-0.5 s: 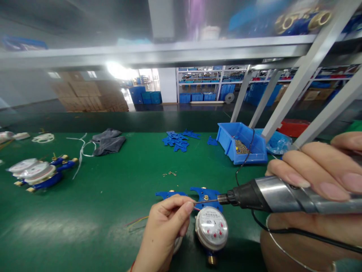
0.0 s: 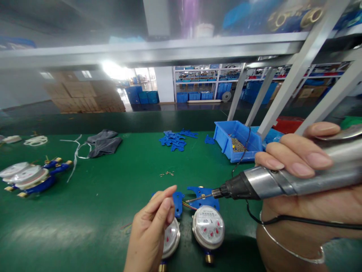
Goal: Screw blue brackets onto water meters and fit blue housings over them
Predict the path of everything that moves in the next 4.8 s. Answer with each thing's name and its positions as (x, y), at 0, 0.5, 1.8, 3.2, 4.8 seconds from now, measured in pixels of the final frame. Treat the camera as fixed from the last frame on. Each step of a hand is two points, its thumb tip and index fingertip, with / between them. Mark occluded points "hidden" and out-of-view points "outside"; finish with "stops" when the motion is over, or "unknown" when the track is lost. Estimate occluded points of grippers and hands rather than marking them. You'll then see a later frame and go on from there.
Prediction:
silver and black electric screwdriver: (314, 172) (280, 157) (243, 153) hidden (227, 152)
small metal screw: (188, 202) (205, 197) (202, 187) hidden (199, 185)
left hand: (171, 197)/(175, 189) (233, 265)/(231, 264) (232, 254)/(214, 235) (198, 201)/(193, 186) (198, 197)/(196, 188)
right hand: outside/(322, 137) (273, 151)/(257, 141) (233, 152)/(229, 150) unknown

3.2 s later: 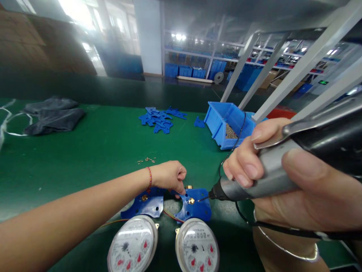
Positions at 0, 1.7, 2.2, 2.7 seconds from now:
silver and black electric screwdriver: hidden (254, 148) (249, 158) (248, 169)
small metal screw: hidden (192, 205) (179, 221) (169, 216)
left hand: (182, 195)/(178, 179) (183, 193)/(181, 182) (232, 265)/(224, 270) (216, 242)/(224, 255)

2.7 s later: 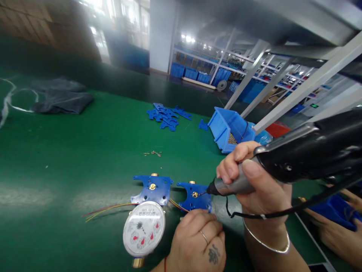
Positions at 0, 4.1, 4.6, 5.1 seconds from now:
silver and black electric screwdriver: (271, 162) hidden (309, 173) (281, 166)
small metal screw: (199, 196) hidden (207, 204) (202, 202)
left hand: (222, 228)/(228, 240) (234, 252)/(235, 241) (231, 255)/(234, 239) (230, 254)/(234, 240)

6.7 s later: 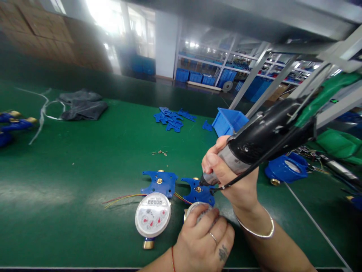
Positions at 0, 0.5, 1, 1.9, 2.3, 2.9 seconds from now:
silver and black electric screwdriver: (242, 150) (240, 152) (269, 160) outside (335, 149) outside
small metal screw: (199, 189) (200, 189) (204, 188) (211, 185) stops
left hand: (228, 239)/(234, 228) (227, 238)/(233, 226) (227, 236)/(232, 229) (161, 147)/(160, 145) (161, 155)/(158, 154) (165, 154)/(164, 150)
right hand: (207, 155)/(216, 148) (204, 158)/(211, 145) (224, 185)/(216, 150) outside outside/(354, 122) outside/(344, 129)

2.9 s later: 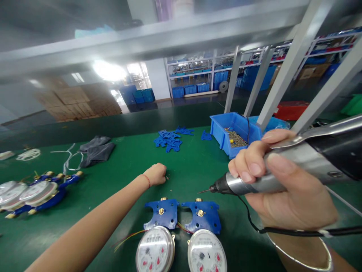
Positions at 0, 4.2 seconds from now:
left hand: (168, 177)/(167, 174) (157, 222)/(172, 202)

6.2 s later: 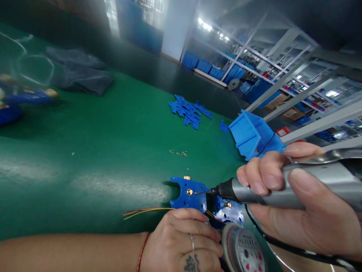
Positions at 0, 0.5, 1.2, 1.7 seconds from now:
silver and black electric screwdriver: (311, 185) (313, 185) (303, 181) (305, 186)
small metal screw: (192, 193) (187, 195) stops
right hand: (293, 171)/(300, 157) (266, 168)/(280, 145) (253, 163)/(271, 153) (247, 168)/(269, 163)

